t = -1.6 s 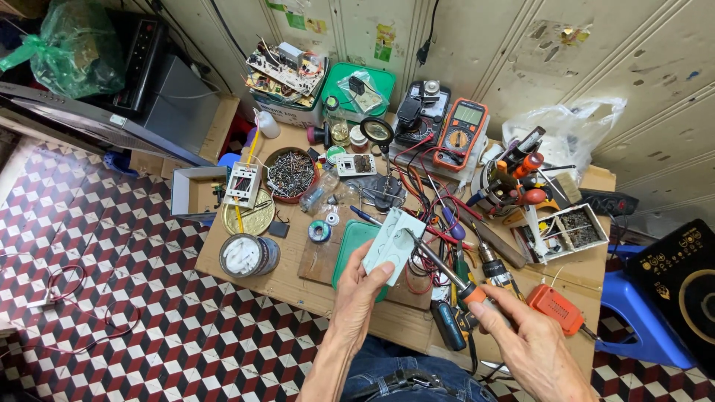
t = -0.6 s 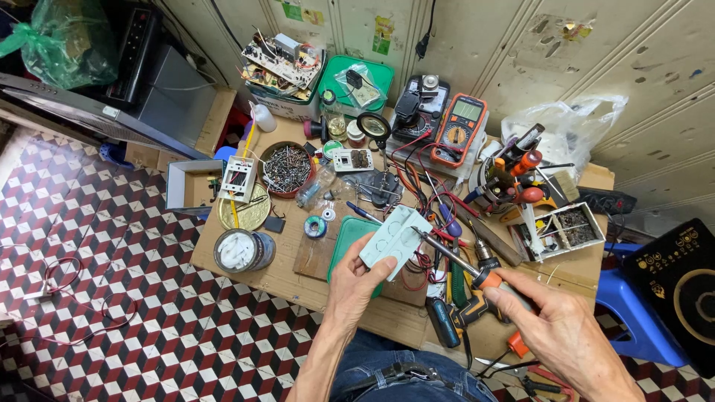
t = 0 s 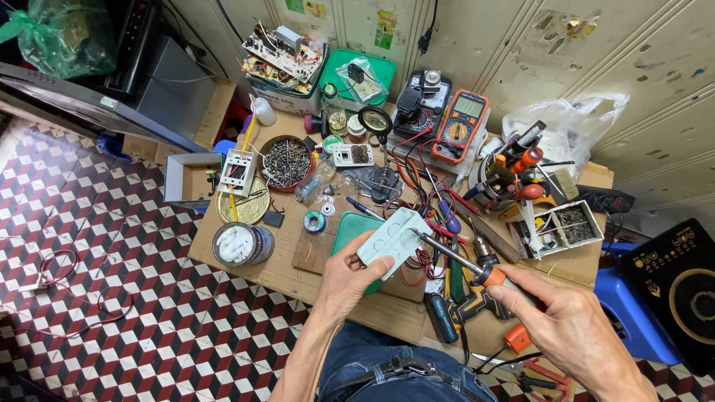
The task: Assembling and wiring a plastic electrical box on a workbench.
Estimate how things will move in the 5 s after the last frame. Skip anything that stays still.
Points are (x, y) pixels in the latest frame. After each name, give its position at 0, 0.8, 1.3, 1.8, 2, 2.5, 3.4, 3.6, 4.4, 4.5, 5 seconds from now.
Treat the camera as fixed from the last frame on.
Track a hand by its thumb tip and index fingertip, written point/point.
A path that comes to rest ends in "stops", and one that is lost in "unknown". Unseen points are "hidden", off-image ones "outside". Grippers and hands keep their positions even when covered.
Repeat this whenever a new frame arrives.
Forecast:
pale green plastic electrical box: (394, 242) (387, 231) (387, 228) (396, 226) (388, 225) (392, 237) (400, 242) (400, 242) (384, 233) (400, 238) (397, 251)
soldering iron with orange and grey handle: (494, 278) (485, 268) (484, 277) (488, 285) (478, 288) (499, 283) (515, 269) (515, 269) (626, 338) (620, 337) (575, 307)
left hand: (388, 261)/(385, 232) (393, 259)/(366, 224) (397, 253)/(367, 218) (404, 252)/(373, 213) (401, 252)/(367, 214) (398, 259)/(374, 229) (403, 261)/(381, 234) (403, 262)/(382, 233) (367, 235)/(375, 237) (384, 242)/(392, 241) (391, 268)/(392, 256)
right hand: (494, 292)/(500, 271) (484, 279)/(493, 263) (486, 284)/(492, 270) (490, 288)/(489, 285) (493, 294)/(502, 335) (492, 286)/(494, 284) (509, 288)/(530, 270) (511, 288)/(529, 267) (604, 346)/(598, 342) (602, 346)/(595, 344) (546, 312)/(557, 319)

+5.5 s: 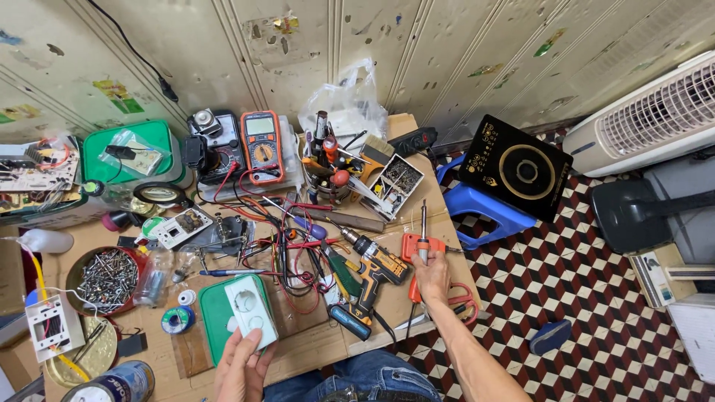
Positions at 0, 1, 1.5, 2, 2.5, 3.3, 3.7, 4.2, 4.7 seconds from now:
pale green plastic electrical box: (251, 312) (220, 348) (227, 354) (235, 350) (244, 337) (248, 330) (274, 297) (280, 312) (261, 328)
soldering iron with orange and grey handle: (423, 246) (405, 262) stops
white lamp socket: (231, 324) (231, 324) (231, 324) (231, 324) (231, 324) (231, 324) (231, 324) (241, 334) (229, 348)
left hand: (253, 336)/(250, 322) (231, 382)/(201, 351) (184, 371)/(211, 344) (207, 360)/(228, 346) (225, 327)/(210, 322) (214, 332)/(219, 317) (249, 339)/(253, 313) (245, 351)/(231, 328) (225, 366)/(214, 340)
right hand: (413, 256)/(426, 259) (224, 366)/(222, 315) (231, 364)/(228, 327) (234, 367)/(234, 322) (245, 358)/(253, 299) (257, 335)/(262, 315) (287, 295)/(287, 291) (289, 316)/(283, 308) (264, 346)/(270, 307)

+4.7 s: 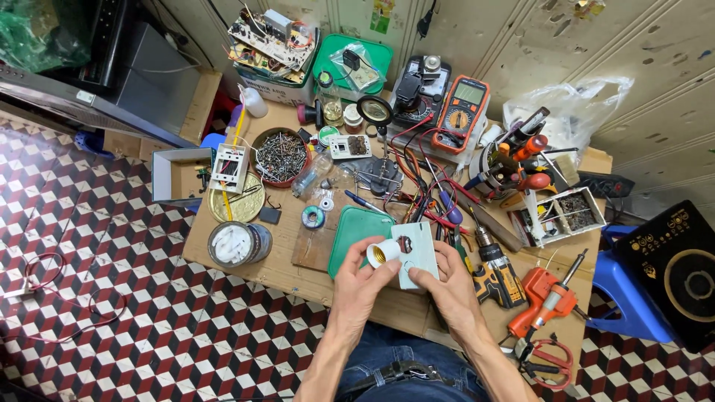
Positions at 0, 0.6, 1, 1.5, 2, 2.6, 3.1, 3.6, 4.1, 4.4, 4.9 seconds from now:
pale green plastic electrical box: (414, 256) (426, 250) (427, 252) (426, 259) (420, 264) (397, 272) (369, 257) (357, 244) (360, 246) (363, 252) (368, 250)
white lamp socket: (383, 254) (391, 254) (392, 255) (393, 264) (389, 265) (399, 251) (377, 240) (378, 251) (380, 251) (389, 255) (380, 257)
left hand: (393, 265)/(385, 239) (398, 265)/(391, 243) (401, 266)/(391, 239) (396, 275)/(392, 248) (396, 276)/(388, 248) (398, 269)/(388, 238) (372, 256)/(364, 235) (364, 257)/(362, 241) (371, 259)/(367, 245) (374, 263)/(373, 250) (370, 258)/(372, 241)
right hand: (414, 272)/(426, 244) (414, 278)/(447, 235) (417, 282)/(450, 236) (418, 289)/(448, 240) (411, 291)/(439, 246) (407, 278)/(398, 256) (383, 266)/(394, 234) (375, 266)/(381, 240) (380, 262)/(386, 240) (388, 267)/(391, 243) (385, 272)/(386, 245)

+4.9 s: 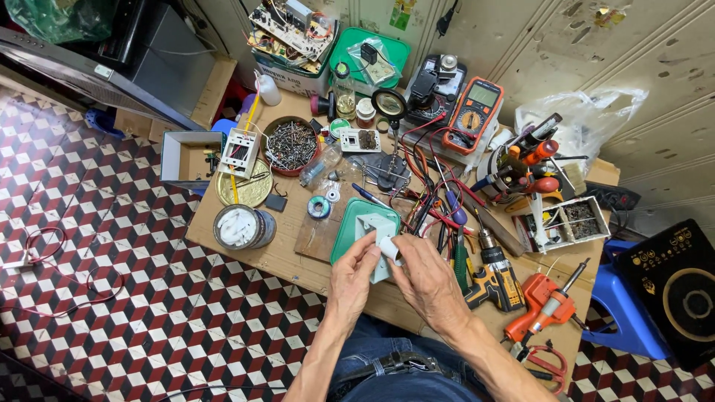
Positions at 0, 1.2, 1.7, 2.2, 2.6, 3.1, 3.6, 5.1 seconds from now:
pale green plastic electrical box: (375, 242) (377, 233) (373, 249) (367, 232) (361, 224) (357, 222) (363, 237) (371, 227)
white lamp socket: (389, 248) (401, 243) (401, 243) (383, 243) (375, 242) (380, 240) (391, 237) (396, 236)
left hand: (377, 250)/(380, 234) (382, 246)/(382, 230) (372, 250)/(385, 228) (360, 234)/(371, 231) (351, 231)/(369, 232) (351, 231)/(372, 231) (357, 223)/(375, 216) (379, 245)/(377, 222)
right hand: (393, 264)/(397, 236) (396, 255)/(404, 232) (397, 248)/(399, 243) (384, 259)/(388, 232) (381, 264)/(381, 233) (377, 256)/(385, 227) (391, 237)/(387, 236) (393, 239)/(394, 235)

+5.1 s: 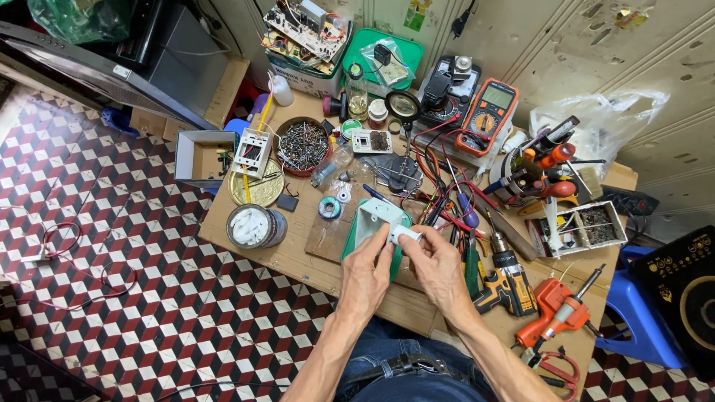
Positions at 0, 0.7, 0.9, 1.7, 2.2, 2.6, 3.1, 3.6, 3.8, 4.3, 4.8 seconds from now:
pale green plastic electrical box: (381, 228) (382, 234) (383, 234) (381, 231) (377, 235) (377, 234) (352, 231) (363, 201) (390, 204) (424, 219) (392, 213)
left hand: (389, 246)/(387, 223) (390, 251)/(385, 227) (391, 254)/(388, 227) (393, 252)/(391, 226) (392, 256)/(389, 228) (391, 255)/(390, 227) (347, 235)/(344, 212) (354, 203)/(365, 192) (379, 203)/(392, 198) (422, 218)/(429, 224) (361, 202)/(376, 206)
right hand: (403, 241)/(404, 236) (405, 254)/(413, 226) (405, 257)/(408, 231) (415, 230)/(409, 251) (405, 258)/(407, 233) (402, 249)/(406, 235) (394, 244)/(403, 226) (384, 232)/(400, 210) (418, 222)/(416, 203) (430, 242)/(435, 212) (396, 236)/(398, 213)

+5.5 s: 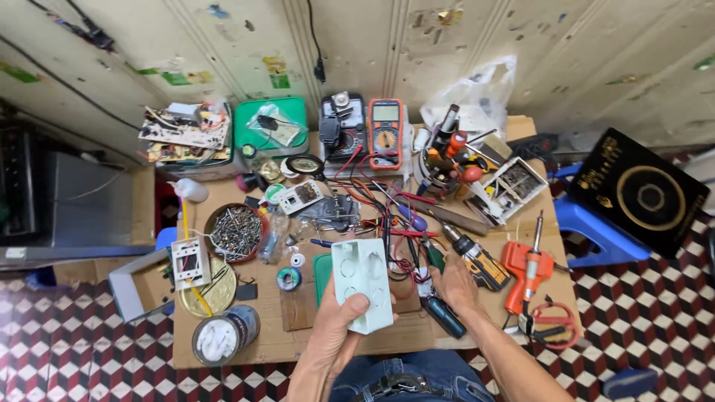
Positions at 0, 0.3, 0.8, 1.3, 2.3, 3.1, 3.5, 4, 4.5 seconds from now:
pale green plastic electrical box: (362, 285) (379, 279) (387, 286) (415, 284) (414, 280) (408, 262) (396, 263) (371, 261) (367, 261)
green-handled utility knife: (435, 257) (433, 252) (480, 285) (476, 283) (468, 273) (451, 236) (439, 238) (446, 287) (436, 279)
left hand: (368, 295)/(366, 261) (364, 286)/(388, 265) (404, 289)/(369, 253) (447, 298)/(376, 235) (445, 294)/(381, 239) (361, 258)/(392, 248) (387, 265)/(389, 255) (380, 272)/(355, 254) (385, 278)/(346, 255)
right hand: (433, 265)/(449, 255) (430, 265)/(438, 251) (470, 301)/(451, 257) (468, 290)/(447, 267) (466, 281)/(455, 256) (427, 235)/(414, 230) (414, 238)/(410, 240) (441, 274)/(439, 297) (429, 272)/(416, 257)

